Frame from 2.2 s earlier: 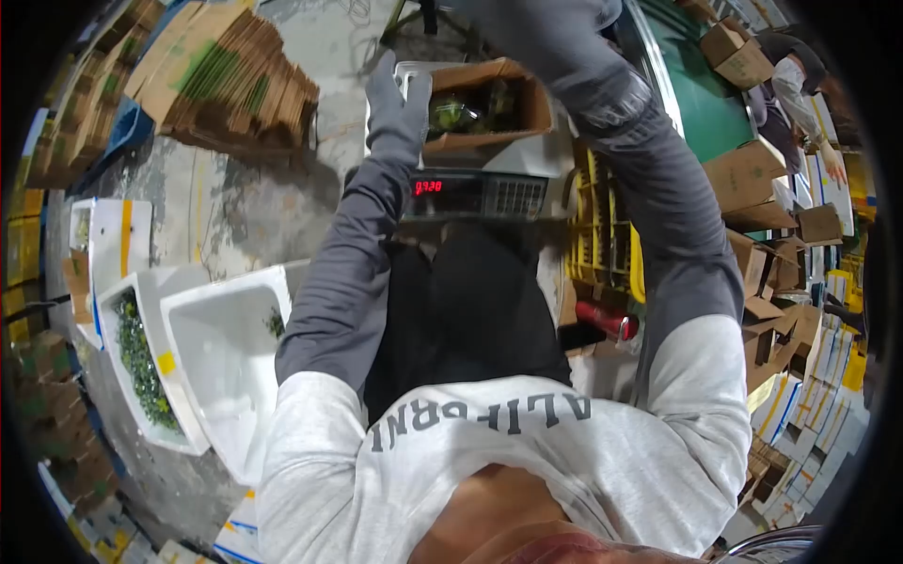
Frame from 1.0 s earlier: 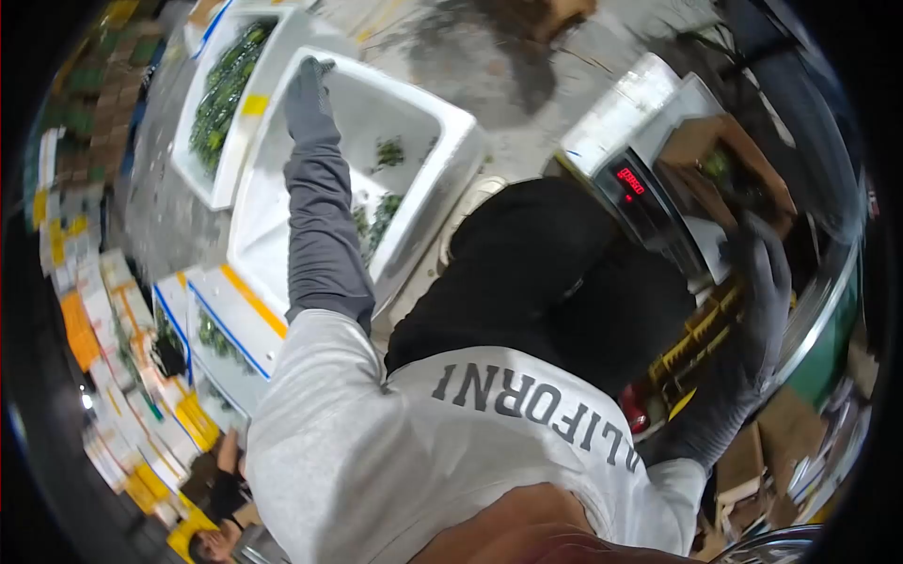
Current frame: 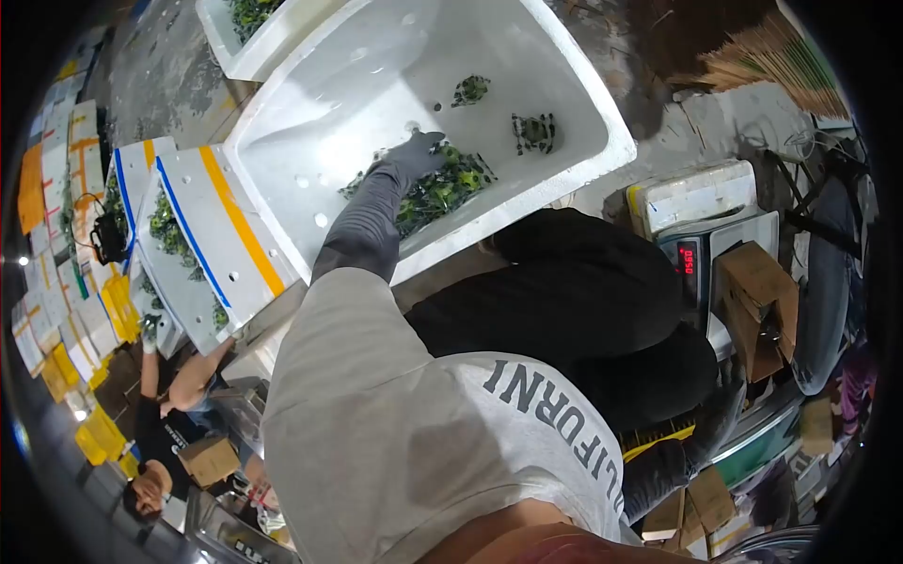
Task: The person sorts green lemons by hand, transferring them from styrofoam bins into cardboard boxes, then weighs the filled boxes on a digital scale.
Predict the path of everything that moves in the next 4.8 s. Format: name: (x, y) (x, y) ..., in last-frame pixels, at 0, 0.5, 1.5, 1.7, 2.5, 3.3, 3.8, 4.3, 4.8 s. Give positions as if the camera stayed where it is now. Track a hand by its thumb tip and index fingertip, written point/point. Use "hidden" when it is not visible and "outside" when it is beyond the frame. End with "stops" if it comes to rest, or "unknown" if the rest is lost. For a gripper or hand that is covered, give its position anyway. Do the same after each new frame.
plastic-wrapped green lemon: hidden hidden hidden hidden (433, 161) (810, 365) (756, 342) stops
plastic-wrapped green lemon: (778, 337) (778, 337) (778, 337) (778, 337) (778, 337) (778, 337) (778, 337) (770, 323) (762, 309)
left hand: (446, 157)/(437, 129) (449, 189)/(449, 143) (384, 126)/(370, 95) (423, 217)/(444, 183) (440, 183)/(426, 174) (802, 404)/(840, 420) (794, 289)/(808, 286) (771, 321)/(775, 321) (757, 297)/(757, 294)
right hand: (743, 385)/(739, 363) (747, 377)/(741, 359) (731, 368)/(727, 349) (726, 364)/(724, 345) (726, 359)/(723, 342) (707, 397)/(706, 381) (722, 409)/(722, 397) (768, 360)/(772, 348) (774, 344)/(777, 338)

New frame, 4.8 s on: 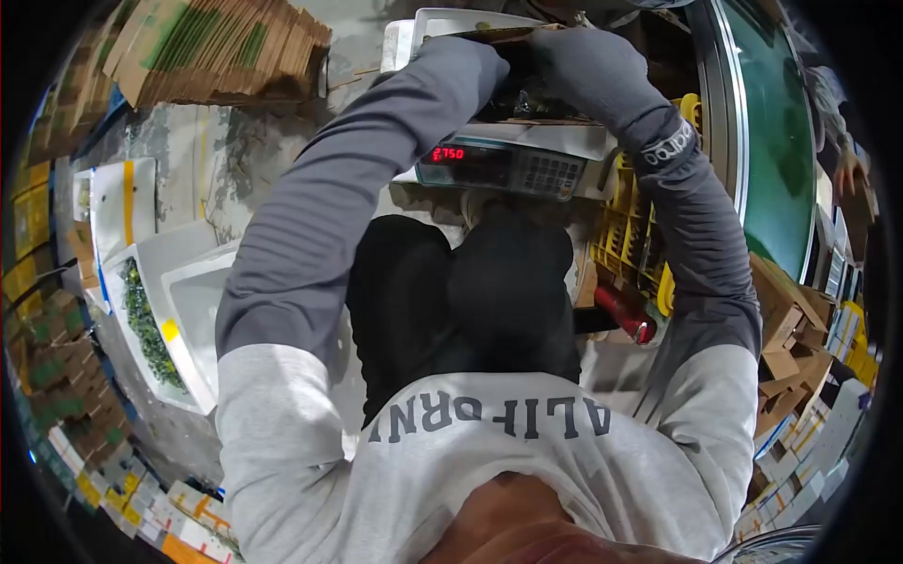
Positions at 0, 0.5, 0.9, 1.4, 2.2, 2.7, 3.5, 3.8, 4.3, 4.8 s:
plastic-wrapped green lemon: (468, 92) (465, 94) (460, 69) (328, 108) (242, 356) (261, 362) (261, 362) hidden hidden hidden
plastic-wrapped green lemon: hidden hidden hidden hidden hidden (305, 310) (273, 322) (235, 327) (407, 150) (484, 75)
left hand: (476, 82)/(482, 76) (413, 66)/(419, 54) (440, 79)/(408, 18) (341, 128)/(331, 87) (229, 360)/(229, 350) (330, 316)/(307, 303) (262, 321)/(266, 310) (218, 322)/(218, 303) (395, 218)/(387, 145) (389, 101)/(395, 79)
right hand: (547, 63)/(546, 50) (480, 93)/(476, 79) (479, 51)/(471, 36) (523, 82)/(512, 73) (588, 91)/(583, 70) (624, 126)/(618, 102) (588, 152)/(583, 127) (625, 190)/(627, 162) (508, 236)/(534, 134) (528, 110)/(541, 66)

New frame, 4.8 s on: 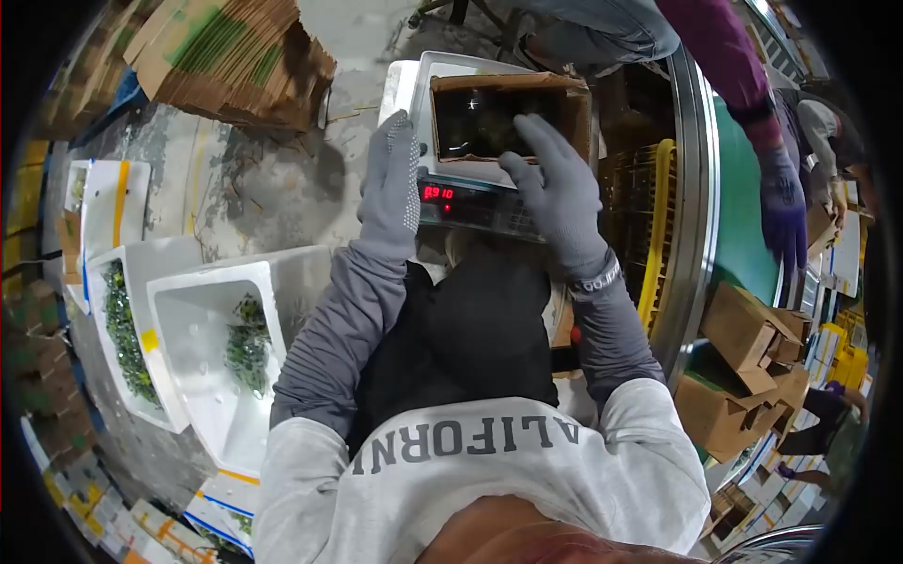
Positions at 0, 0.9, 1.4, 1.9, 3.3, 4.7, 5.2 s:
open cardboard box: (511, 120) (511, 120) (513, 131) (503, 92) hidden hidden hidden
plastic-wrapped green lemon: (487, 120) (472, 140) (471, 131) hidden hidden hidden hidden
bundle of flattened cardboard boxes: (195, 39) (195, 39) (195, 39) (195, 39) (189, 30) (274, 179) (302, 184)
left hand: (401, 136)/(405, 116) (445, 128)/(419, 94) (437, 124)/(417, 91) (446, 82)/(468, 91) (140, 103)/(153, 103) (272, 212)/(273, 198) (309, 204)/(303, 180)
right hand: (523, 153)/(538, 114) (474, 153)/(482, 141) (600, 135)/(594, 122) (576, 111)/(567, 105) (468, 52)/(428, 66) (318, 147)/(318, 128) (577, 230)/(587, 244)

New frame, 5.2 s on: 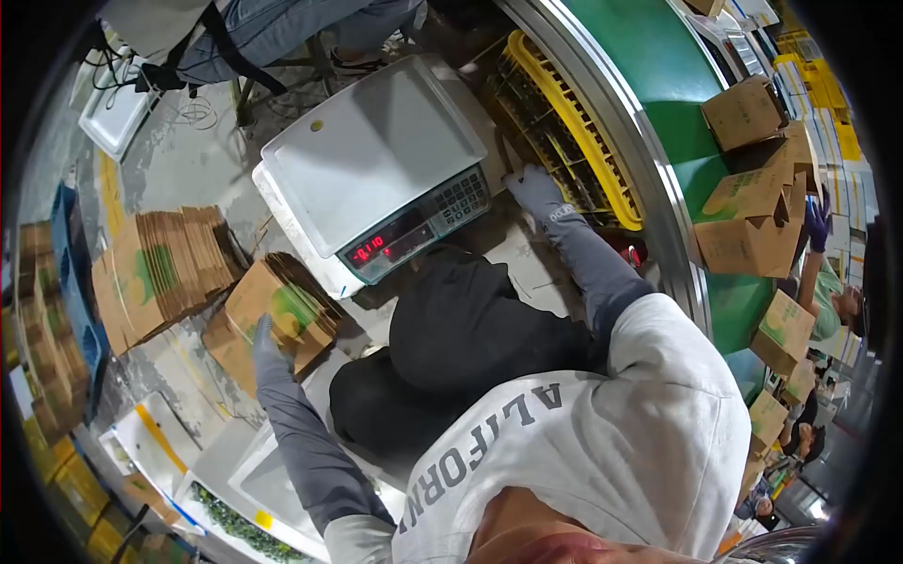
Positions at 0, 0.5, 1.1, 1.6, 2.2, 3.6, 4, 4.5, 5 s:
bundle of flattened cardboard boxes: (141, 279) (141, 279) (141, 279) (141, 279) (141, 279) (127, 296) (134, 330) (238, 361) (237, 375)
curved knife: (505, 155) (400, 222) (262, 332) (257, 333) (231, 349) (119, 236) (109, 258) (196, 285) (226, 363)
white plastic strap: hidden hidden (248, 322) (246, 318) (263, 327) (198, 342) (200, 387) (228, 392) (259, 397)
white plastic strap: hidden hidden hidden hidden hidden (119, 300) (117, 342) (225, 375) (216, 400)
left hand: (289, 332)/(270, 317) (262, 332)/(261, 327) (273, 345)/(261, 344) (270, 342)/(267, 344) (270, 335)/(269, 335) (144, 317)/(165, 327) (152, 368)/(164, 366) (258, 499)/(255, 480) outside
right hand: (506, 173)/(525, 174) (535, 187)/(530, 185) (267, 325)/(282, 319) (260, 324)/(269, 325) (229, 347)/(229, 346) (133, 237)/(140, 232) (117, 259)/(123, 258) (207, 279)/(213, 273) (238, 349)/(245, 342)

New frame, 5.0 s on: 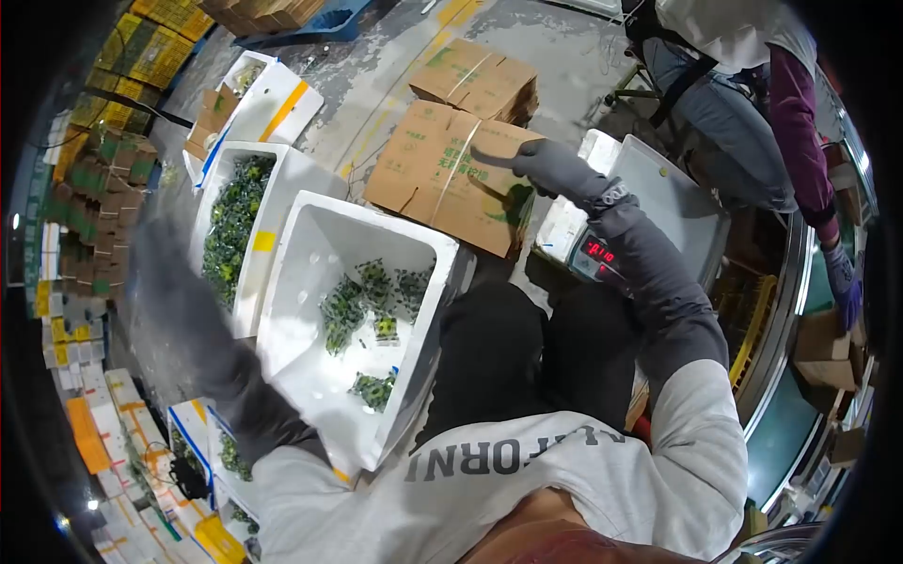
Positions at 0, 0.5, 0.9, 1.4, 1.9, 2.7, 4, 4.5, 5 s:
curved knife: (497, 159) (480, 161) (477, 164) (467, 164) (463, 163) (456, 165) (698, 291) hidden hidden
white plastic strap: (451, 199) (459, 230) (483, 237) (486, 235) (485, 231) hidden hidden hidden hidden
white plastic strap: (456, 166) (456, 166) (456, 143) (454, 142) (457, 144) (315, 323) (808, 364) (677, 399) (626, 177)
left hand: (179, 244)/(167, 220) (454, 182)/(432, 165) (454, 186)/(434, 167) (457, 184)/(439, 171) (454, 172)/(440, 173) (119, 380)/(130, 380) unknown
right hand: (522, 169)/(523, 173) (502, 172)/(503, 175) (500, 159)/(508, 172) (480, 156)/(488, 163) (473, 165)/(475, 160) (468, 172)/(479, 175) (689, 345)/(686, 270) (784, 270)/(782, 246) (703, 200)/(704, 197)

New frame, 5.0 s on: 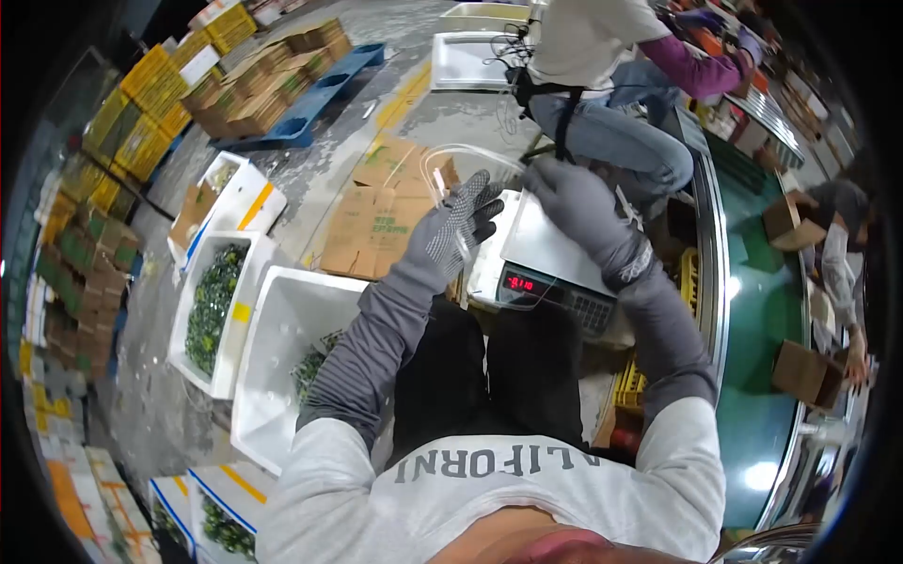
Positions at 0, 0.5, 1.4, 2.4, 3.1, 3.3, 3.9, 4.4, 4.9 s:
white plastic strap: (451, 176) (439, 250) (442, 237) (425, 229) (435, 234) (435, 234) (431, 233) (449, 233) (440, 263)
left hand: (451, 188)/(489, 183) (435, 193)/(440, 191) (446, 209)/(457, 210) (412, 250)/(399, 249) (419, 261)/(408, 281) (424, 262)/(413, 284) (426, 254)/(419, 282) (456, 252)/(443, 269) (444, 247)/(452, 280)
right hand: (525, 176)/(537, 179) (506, 271)/(507, 257) (468, 254)/(470, 248) (539, 180)/(521, 178) (502, 202)/(497, 191) (493, 214)/(491, 204) (495, 231)/(494, 217) (480, 212)/(484, 181) (481, 242)/(471, 228)

